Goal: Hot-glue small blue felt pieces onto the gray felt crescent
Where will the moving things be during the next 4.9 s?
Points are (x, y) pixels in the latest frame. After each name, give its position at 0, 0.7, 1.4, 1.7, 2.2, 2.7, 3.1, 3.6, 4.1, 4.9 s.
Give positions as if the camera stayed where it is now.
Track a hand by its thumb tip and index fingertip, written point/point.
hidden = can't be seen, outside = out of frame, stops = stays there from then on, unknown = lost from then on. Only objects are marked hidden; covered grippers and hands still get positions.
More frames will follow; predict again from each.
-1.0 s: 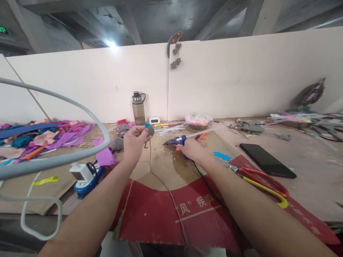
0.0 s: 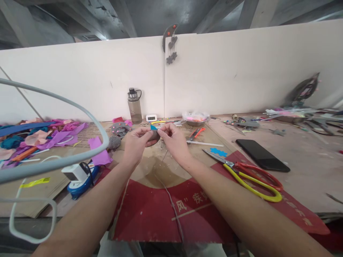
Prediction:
gray felt crescent with blue piece: (154, 135) (157, 135) (156, 136) (156, 138) (158, 137) (158, 138) (156, 138) (158, 139) (159, 139) (157, 144)
left hand: (154, 131)/(154, 131) (157, 132)/(157, 132) (155, 131)/(155, 132) (156, 132)/(155, 133) (159, 134)/(160, 132) (159, 134)/(159, 135) (158, 134)/(157, 136) (160, 136)/(159, 137) stops
right hand: (160, 130)/(160, 132) (162, 130)/(160, 132) (161, 131)/(158, 132) (160, 131)/(159, 134) (162, 132)/(162, 134) (161, 134)/(161, 136) (160, 135)/(160, 137) (161, 135)/(165, 139) (163, 136)/(165, 138) (161, 140)/(163, 142)

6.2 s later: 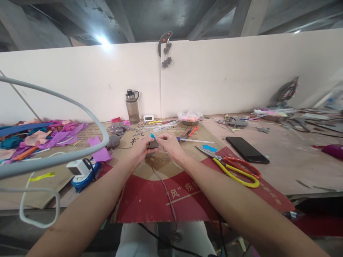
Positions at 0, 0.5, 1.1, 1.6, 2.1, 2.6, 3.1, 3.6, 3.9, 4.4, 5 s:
gray felt crescent with blue piece: (153, 143) (156, 142) (159, 141) (160, 135) (146, 130) (146, 129) (147, 130) (159, 136) (157, 139) (156, 137) (155, 136)
left hand: (155, 139)/(154, 139) (156, 137)/(155, 139) (153, 144)/(151, 142) (153, 144)/(152, 141) (142, 136)/(141, 135) (146, 134)/(144, 134) (147, 135)/(145, 139) (146, 135)/(146, 132) (160, 134)/(162, 135) (156, 132)/(153, 130) (155, 132)/(152, 130)
right hand: (156, 139)/(157, 140) (157, 137)/(161, 139) (163, 134)/(172, 136) (166, 128)/(169, 132) (154, 146)/(154, 146) (155, 146)/(155, 145) (159, 142)/(156, 143) (168, 130)/(166, 132) (163, 133)/(161, 135) stops

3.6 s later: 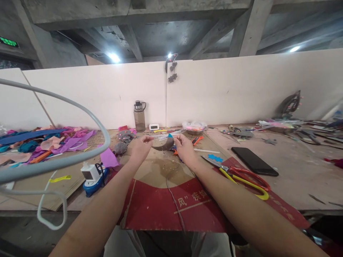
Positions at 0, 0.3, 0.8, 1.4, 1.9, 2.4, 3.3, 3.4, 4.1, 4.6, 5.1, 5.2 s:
blue hot glue gun: (175, 149) hidden hidden hidden hidden hidden hidden hidden hidden (175, 150) (181, 139) (181, 131)
gray felt crescent with blue piece: (167, 144) (165, 147) (164, 145) (164, 143) (164, 141) (165, 141) (169, 148) (167, 149) (155, 142) (149, 143) (145, 149) (144, 149)
left hand: (154, 143)/(154, 140) (168, 142)/(169, 142) (164, 140)/(161, 138) (163, 140)/(161, 138) (169, 144)/(165, 139) (170, 145)/(163, 137) (167, 142)/(168, 138) (167, 141)/(168, 138) (160, 138)/(161, 136) (155, 134)/(154, 135) (149, 134)/(148, 135) (148, 135)/(147, 135)
right hand: (175, 138)/(172, 140) (170, 141)/(169, 142) (169, 140)/(168, 142) (168, 140)/(167, 142) (168, 140)/(167, 142) (169, 139)/(168, 141) (170, 139)/(171, 142) (170, 139)/(170, 142) (168, 139)/(165, 145) (177, 156)/(178, 152) (178, 146)/(180, 145) (178, 144)/(179, 139)

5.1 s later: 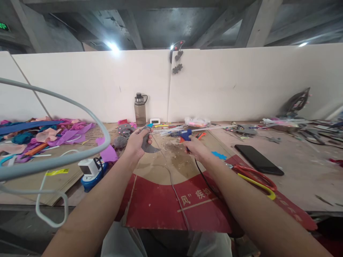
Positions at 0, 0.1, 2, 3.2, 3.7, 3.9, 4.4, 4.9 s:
blue hot glue gun: (184, 134) (185, 126) hidden (174, 130) (179, 129) (178, 138) (167, 146) hidden
gray felt crescent with blue piece: (147, 143) (146, 144) (147, 139) (147, 138) (145, 138) (146, 137) (150, 133) (154, 138)
left hand: (151, 129)/(150, 129) (150, 129)/(148, 129) (154, 132)/(153, 133) (153, 131)/(152, 132) (152, 131)/(150, 131) (151, 130)/(149, 128) (153, 132)/(155, 129) (158, 131)/(157, 129)

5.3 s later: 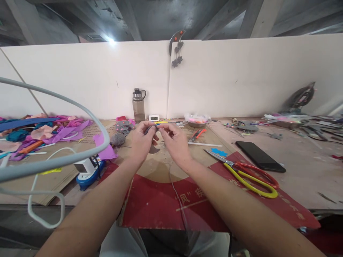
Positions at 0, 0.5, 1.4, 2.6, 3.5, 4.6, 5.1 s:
gray felt crescent with blue piece: (152, 139) (154, 140) (153, 143) (155, 144) (153, 144) (131, 135) (132, 136)
gray yarn string: (175, 191) (175, 191) (175, 191) (175, 191) (177, 193) (181, 181) (191, 190)
left hand: (156, 127)/(155, 125) (159, 127)/(157, 126) (157, 125)/(155, 127) (160, 127)/(160, 128) (158, 125)/(157, 129) (129, 121)/(130, 123) (130, 122)/(130, 124)
right hand: (162, 129)/(158, 128) (162, 128)/(160, 129) (161, 128)/(162, 129) (163, 128)/(165, 130) (165, 128)/(161, 130) (169, 132)/(168, 137) (177, 163)/(174, 167)

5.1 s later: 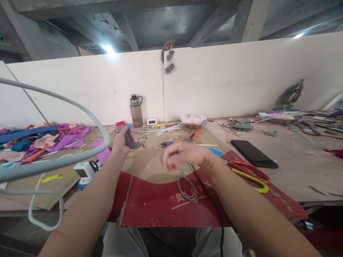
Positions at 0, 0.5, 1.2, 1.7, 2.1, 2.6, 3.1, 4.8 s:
blue hot glue gun: (168, 145) (177, 146) (186, 122) (168, 131) (166, 133) stops
gray felt crescent with blue piece: (130, 141) (137, 141) (140, 144) stops
gray yarn string: (186, 189) (172, 211) stops
left hand: (128, 127)/(129, 129) (137, 126)/(137, 129) (141, 129)/(140, 132) (141, 130)/(142, 133) (142, 129)/(141, 131) stops
right hand: (168, 163)/(167, 167) (177, 145)/(182, 149) (182, 132)/(181, 127) (166, 139)/(164, 136) (164, 141)/(163, 133) (163, 142)/(162, 135) (163, 142)/(162, 136) (164, 142)/(161, 132)

